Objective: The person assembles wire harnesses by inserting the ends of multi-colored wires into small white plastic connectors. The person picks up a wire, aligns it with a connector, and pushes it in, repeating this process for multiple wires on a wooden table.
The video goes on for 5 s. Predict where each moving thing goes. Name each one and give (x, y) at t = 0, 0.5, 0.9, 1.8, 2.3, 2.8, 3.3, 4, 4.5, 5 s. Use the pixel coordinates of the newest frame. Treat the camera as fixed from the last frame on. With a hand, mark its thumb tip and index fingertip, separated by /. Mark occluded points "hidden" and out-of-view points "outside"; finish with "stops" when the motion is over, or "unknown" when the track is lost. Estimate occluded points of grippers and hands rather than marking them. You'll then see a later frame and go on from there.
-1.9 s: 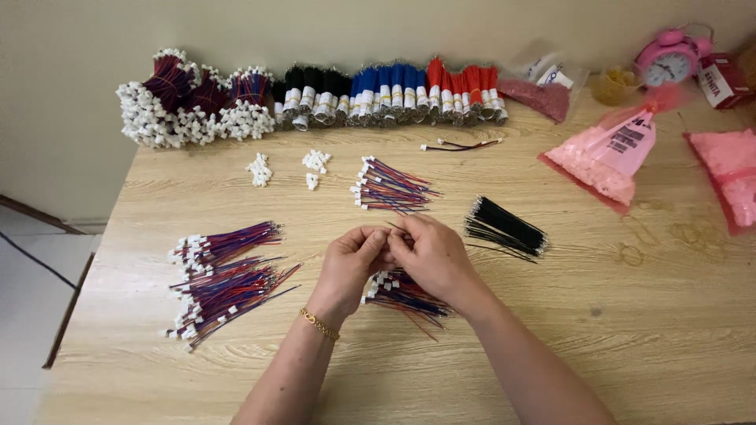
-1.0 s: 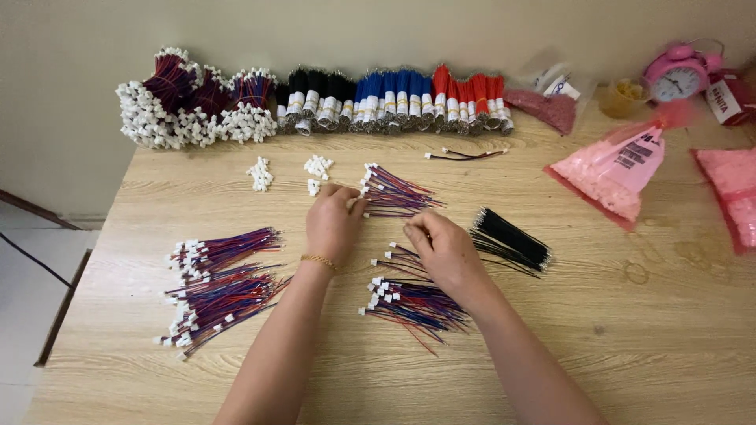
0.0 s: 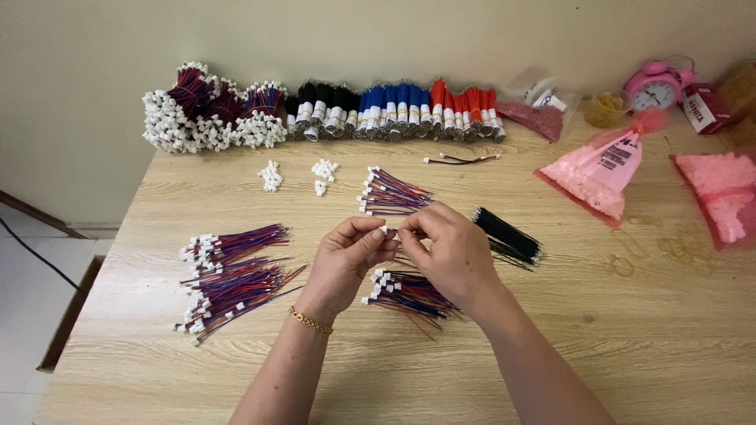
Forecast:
white connector with red and blue wires: (390, 233) (391, 233) (396, 233) (394, 231) (394, 238) (421, 243) (419, 250) (419, 250) hidden hidden
white connector with red and blue wires: hidden hidden hidden hidden hidden hidden (393, 214) (387, 211) (401, 238) (399, 236)
small bunch of black wires: hidden hidden hidden hidden hidden hidden (479, 222) (438, 226) (434, 239) (432, 237)
left hand: (379, 232)/(383, 222) (379, 234)/(383, 224) (382, 234)/(386, 225) (383, 232)/(387, 224) (387, 244)/(389, 235) (386, 245)/(391, 237) (363, 231)/(364, 221) (370, 222)/(372, 215) (392, 231)/(395, 227) (387, 229)/(396, 227)
right hand: (403, 232)/(405, 237) (403, 232)/(406, 236) (407, 232)/(409, 237) (403, 232)/(406, 236) (399, 237)/(402, 237) (483, 255)/(486, 248) (487, 223)/(489, 223) (426, 217)/(420, 223) (415, 232)/(409, 235) (405, 233)/(405, 233)

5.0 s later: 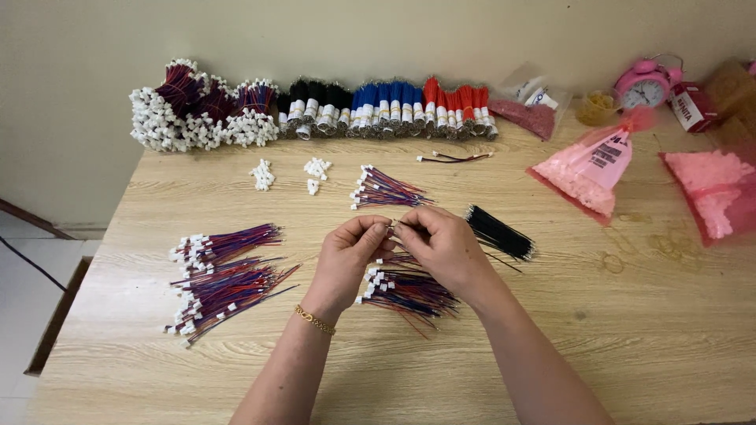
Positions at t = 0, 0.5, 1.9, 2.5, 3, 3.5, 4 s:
white connector with red and blue wires: (392, 234) (394, 233) (391, 234) (394, 234) (390, 243) (406, 246) (406, 246)
small bunch of black wires: (425, 234) (426, 233) (427, 236) (431, 234) (444, 241) (457, 233) (451, 239)
left hand: (380, 227)/(389, 224) (383, 228)/(390, 226) (378, 226)/(386, 225) (379, 227)/(388, 226) (384, 232)/(389, 233) (359, 210)/(352, 207) (361, 216)/(363, 209)
right hand: (398, 230)/(398, 230) (402, 229)/(401, 228) (398, 237)/(403, 236) (401, 234)/(405, 233) (398, 237)/(399, 238) (415, 217)/(412, 216) (399, 227)/(401, 221)

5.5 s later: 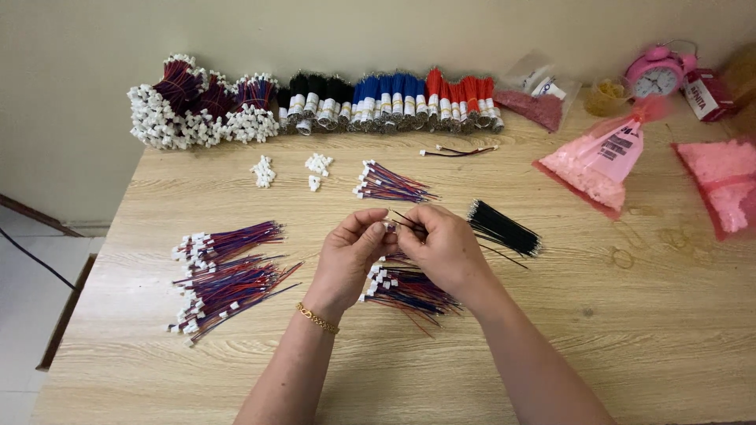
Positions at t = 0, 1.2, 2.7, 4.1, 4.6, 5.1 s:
white connector with red and blue wires: (391, 228) (410, 240) hidden hidden hidden hidden
white connector with red and blue wires: hidden (390, 196) (393, 230) (400, 238) hidden hidden
left hand: (379, 226)/(385, 215) (362, 200)/(359, 196) (380, 222)/(389, 218) (374, 216)/(373, 210) (369, 196)/(366, 192) (363, 192)/(365, 188)
right hand: (401, 232)/(404, 232) (414, 209)/(408, 204) (405, 232)/(404, 231) (407, 241)/(406, 242) (414, 208)/(416, 208) (408, 219)/(406, 215)

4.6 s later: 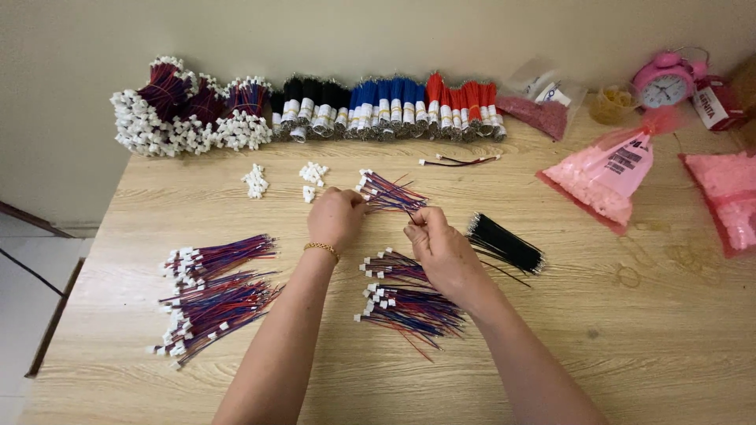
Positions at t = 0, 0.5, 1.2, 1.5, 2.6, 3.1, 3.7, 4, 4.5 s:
white connector with red and blue wires: (387, 203) (386, 205) (389, 254) (389, 256) (393, 259) (416, 263) (419, 261) (419, 261) hidden
white connector with red and blue wires: hidden hidden hidden hidden hidden (392, 214) (391, 211) (382, 213) (397, 250)
black wire: hidden hidden hidden hidden hidden hidden (488, 249) (456, 243) (437, 255)
left hand: (364, 206)/(361, 201) (357, 203)/(359, 199) (375, 235)/(385, 234) (374, 237)/(385, 237) (387, 242)/(396, 244) (383, 253)/(381, 250) (365, 220)/(357, 213) (355, 224)/(348, 213) (388, 245)/(390, 236)
right hand: (410, 226)/(413, 225) (405, 239)/(402, 234) (398, 249)/(401, 254) (398, 252)/(401, 256) (398, 252)/(404, 257) (483, 266)/(488, 257) (468, 241)/(469, 241) (429, 236)/(427, 233) (410, 245)/(412, 249)

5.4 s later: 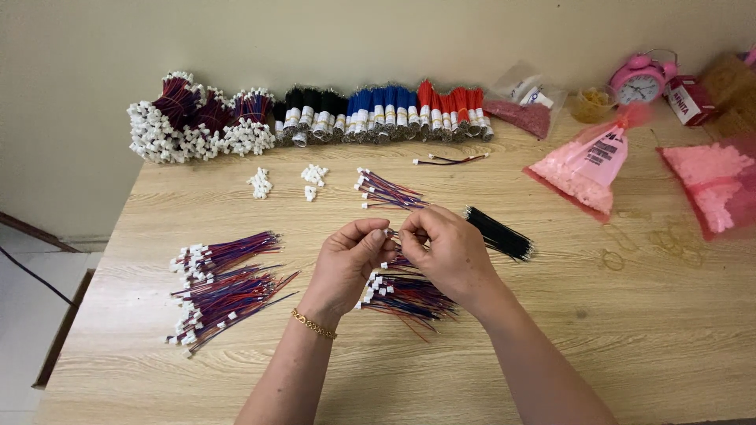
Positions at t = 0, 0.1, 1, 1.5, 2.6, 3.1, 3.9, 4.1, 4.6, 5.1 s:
white connector with red and blue wires: (393, 236) (394, 236) (414, 249) hidden hidden hidden hidden hidden hidden hidden
white connector with red and blue wires: hidden hidden (390, 206) (393, 204) (393, 225) (393, 229) (396, 233) (399, 236) (411, 249) (416, 249)
black wire: hidden hidden hidden (487, 222) (458, 240) (461, 242) (463, 243) (465, 242) hidden hidden
left hand: (381, 234)/(387, 225) (382, 234)/(388, 226) (361, 217)/(356, 209) (368, 212)/(362, 208) (379, 224)/(383, 217) (380, 229)/(385, 221) (383, 232)/(390, 224) (390, 233)/(396, 227) (376, 249)/(379, 242) (364, 206)/(360, 199)
right hand: (403, 233)/(408, 238) (402, 234)/(408, 238) (474, 235)/(479, 241) (460, 216)/(463, 217) (405, 226)/(410, 230) (406, 230)/(411, 234) (407, 230)/(413, 234) (404, 232)/(411, 236) (482, 261)/(484, 254) (475, 244)/(479, 245)

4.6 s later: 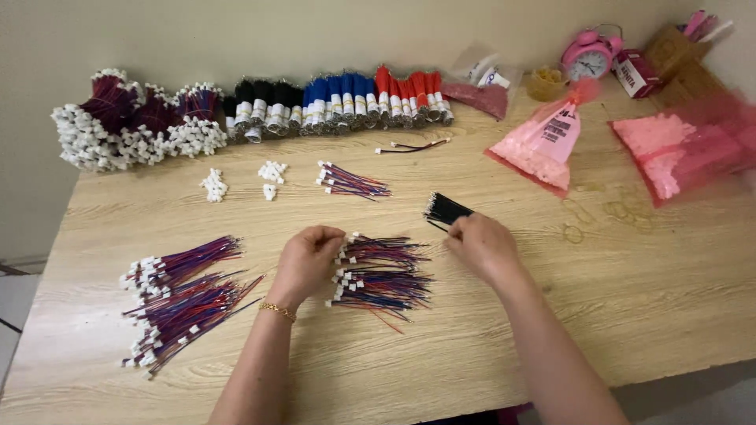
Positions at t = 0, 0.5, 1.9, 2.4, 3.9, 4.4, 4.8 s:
white connector with red and blue wires: hidden (351, 192) (355, 220) (355, 221) (368, 229) (379, 238) (379, 238)
pair of black wires: hidden (446, 229) (384, 219) (382, 214) (383, 206) (399, 197) (395, 209)
left hand: (341, 244)/(344, 237) (327, 201)/(323, 194) (352, 215)/(355, 211) (344, 219)/(354, 210) (351, 228)/(355, 219) (321, 189)/(318, 173) (320, 199)/(315, 195)
right hand: (449, 246)/(450, 240) (441, 230)/(446, 231) (368, 223)/(369, 218) (369, 218)/(374, 216) (378, 208)/(375, 219) (389, 195)/(391, 197) (373, 210)/(369, 202)

